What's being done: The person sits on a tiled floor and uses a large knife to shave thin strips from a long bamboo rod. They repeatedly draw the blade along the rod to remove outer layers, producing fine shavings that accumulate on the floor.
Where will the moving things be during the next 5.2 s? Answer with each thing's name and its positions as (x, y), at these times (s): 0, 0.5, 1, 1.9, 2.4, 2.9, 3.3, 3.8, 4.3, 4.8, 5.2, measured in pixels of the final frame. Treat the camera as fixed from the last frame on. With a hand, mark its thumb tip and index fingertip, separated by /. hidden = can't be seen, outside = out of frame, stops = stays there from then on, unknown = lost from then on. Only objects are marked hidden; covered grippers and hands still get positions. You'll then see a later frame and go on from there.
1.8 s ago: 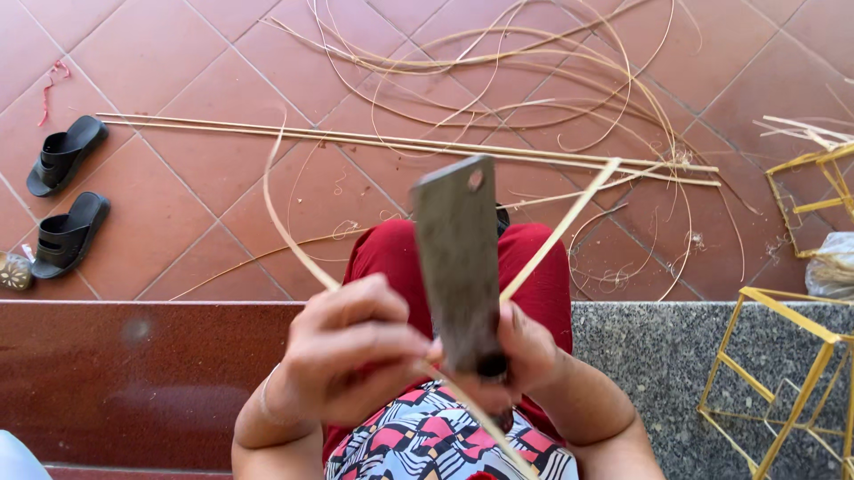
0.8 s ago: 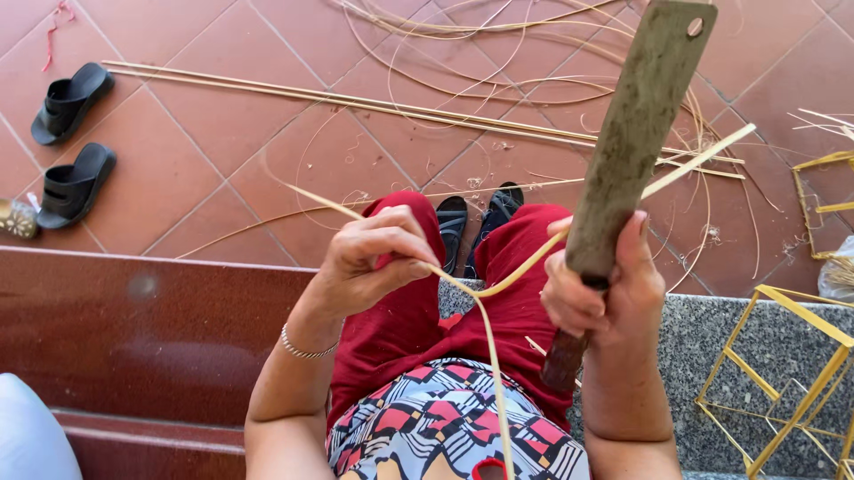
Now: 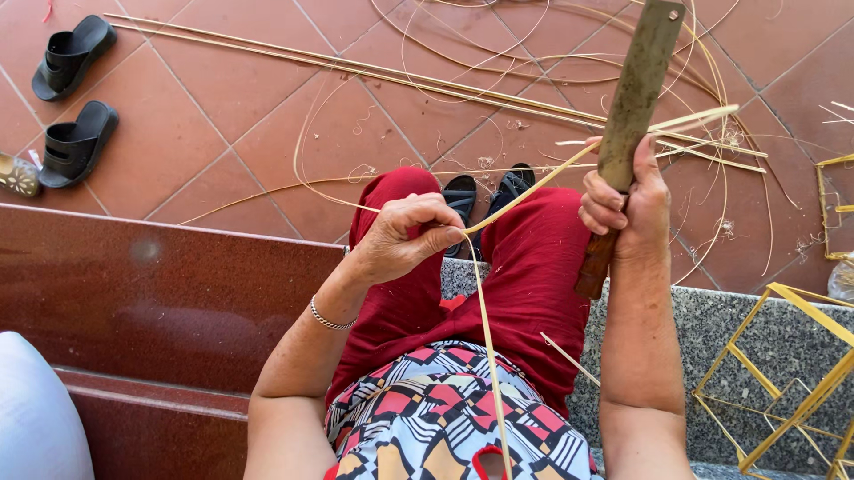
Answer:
large cleaver knife with wooden handle: (622, 149) (535, 215) (547, 187) (563, 162) (592, 154) (544, 174) (482, 294) (481, 316) (638, 183) (639, 154) (636, 145)
thin partly split bamboo strip: (470, 233) (485, 227) (477, 214) (461, 190) (457, 156) (521, 184) (564, 335) (565, 325) (492, 299) (520, 253) (495, 241)
left hand: (460, 237)/(458, 233) (475, 231)/(470, 226) (464, 220)/(466, 217) (454, 199)/(460, 197) (442, 164)/(446, 165) (505, 185)/(504, 177) (442, 368)/(440, 355) (410, 359)/(415, 340) (456, 283)/(457, 275) (468, 243)/(472, 235) (472, 244)/(471, 238)
right hand: (661, 136)/(593, 141) (574, 224)/(499, 216) (576, 173)/(515, 195) (587, 135)/(539, 160) (626, 134)/(552, 128) (580, 167)/(506, 175) (574, 354)/(486, 384) (608, 386)/(487, 414) (684, 210)/(569, 225) (680, 158)/(588, 172) (679, 145)/(597, 151)

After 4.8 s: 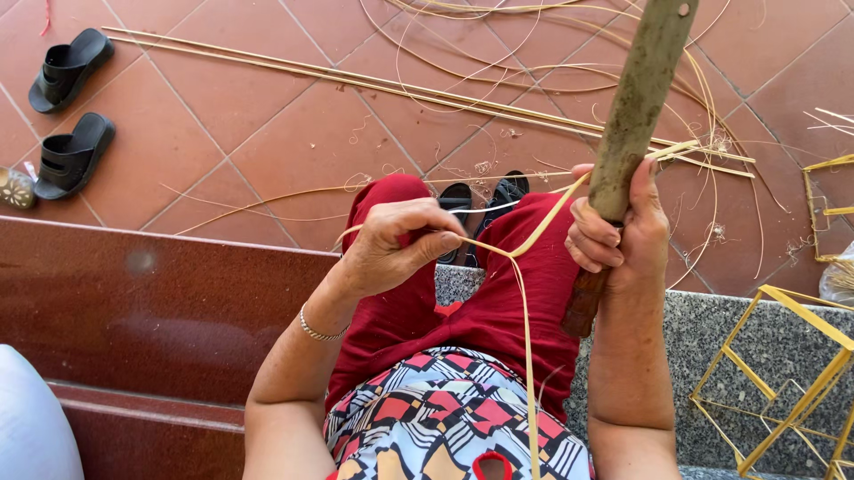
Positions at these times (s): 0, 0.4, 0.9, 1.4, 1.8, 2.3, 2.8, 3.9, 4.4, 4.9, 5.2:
large cleaver knife with wooden handle: (622, 160) (619, 152) (627, 163) (535, 209) (539, 184) (529, 187) (526, 186) (532, 192) (541, 189) (557, 192) (508, 218)
thin partly split bamboo strip: (511, 255) (488, 244) (477, 233) (499, 228) (486, 216) (484, 210) (472, 211) (457, 213) (452, 212) (445, 180) (462, 202)
left hand: (461, 245)/(465, 237) (465, 246)/(464, 241) (471, 235)/(469, 230) (467, 228)/(463, 219) (468, 220)/(469, 217) (463, 209)/(462, 208) (463, 215)/(464, 213) (454, 222)/(457, 221) (446, 223)/(449, 222) (424, 193)/(432, 192) (446, 210)/(451, 209)
right hand: (659, 163)/(574, 177) (659, 151)/(583, 157) (663, 160)/(581, 149) (566, 219)/(501, 223) (572, 182)/(511, 197) (558, 165)/(506, 180) (545, 159)/(513, 176) (550, 162)/(508, 175) (562, 160)/(519, 171) (594, 156)/(517, 156) (537, 189)/(474, 208)

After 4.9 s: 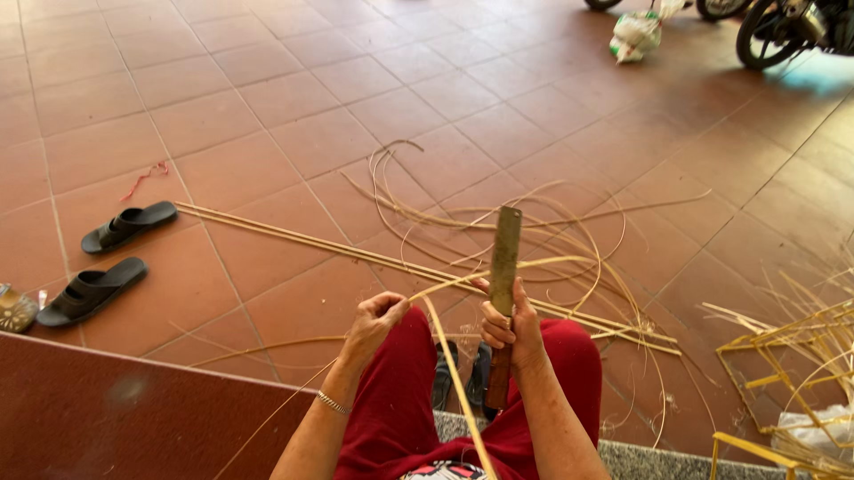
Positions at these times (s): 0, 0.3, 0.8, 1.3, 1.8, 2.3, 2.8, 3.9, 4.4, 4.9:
large cleaver knife with wooden handle: (502, 304) (469, 314) (460, 306) (434, 361) (485, 331) (529, 305) (492, 290) (495, 298) (471, 317) (459, 309)
thin partly split bamboo strip: (423, 293) (436, 305) (452, 319) (483, 350) (484, 430) (473, 383) (458, 352) (424, 339) (436, 328) (423, 328)
left hand: (406, 304)/(411, 305) (424, 312)/(427, 314) (434, 320)/(437, 317) (421, 379)/(416, 367) (425, 426)/(428, 412) (423, 333)/(418, 318) (452, 347)/(451, 338) (413, 313)/(416, 334) (425, 331)/(424, 325) (410, 322)/(415, 331)
right hand: (523, 279)/(474, 280) (488, 293)/(445, 308) (485, 301)/(439, 313) (502, 378)/(445, 406) (463, 461)/(436, 445) (554, 354)/(474, 377) (516, 293)/(462, 309) (509, 278)/(482, 290) (493, 314)/(443, 320) (477, 296)/(439, 318)

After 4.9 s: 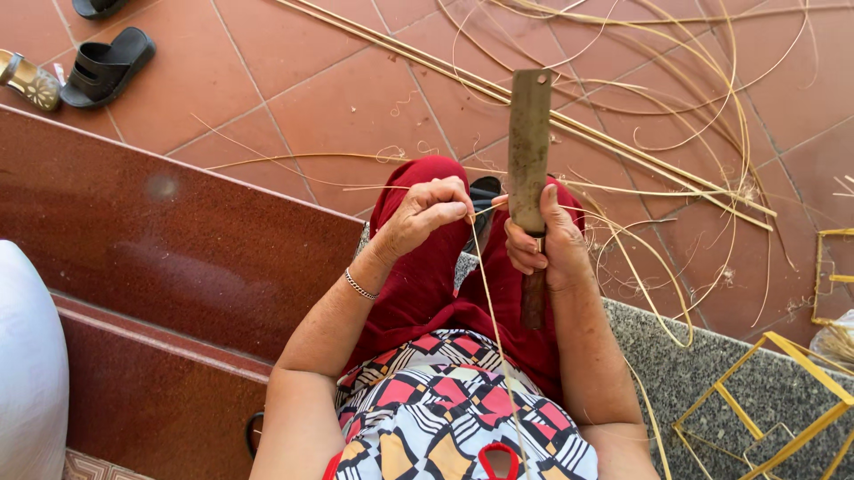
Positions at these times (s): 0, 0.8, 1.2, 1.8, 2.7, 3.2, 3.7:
large cleaver knife with wooden handle: (528, 197) (530, 163) (541, 157) (487, 176) (509, 172) (472, 191) (423, 285)
thin partly split bamboo strip: (475, 215) (430, 184) (433, 178) (454, 171) (392, 161) (449, 184) hidden
left hand: (459, 206)/(465, 217) (425, 176)/(418, 197) (425, 180)/(431, 183) (445, 175)/(449, 173) (285, 134)/(315, 141) (437, 195)/(433, 197) unknown
right hand: (558, 185)/(499, 203) (552, 130)/(503, 149) (567, 126)/(510, 140) (510, 164)/(461, 172) (534, 154)/(482, 156) (494, 184)/(440, 189) (446, 285)/(409, 299)

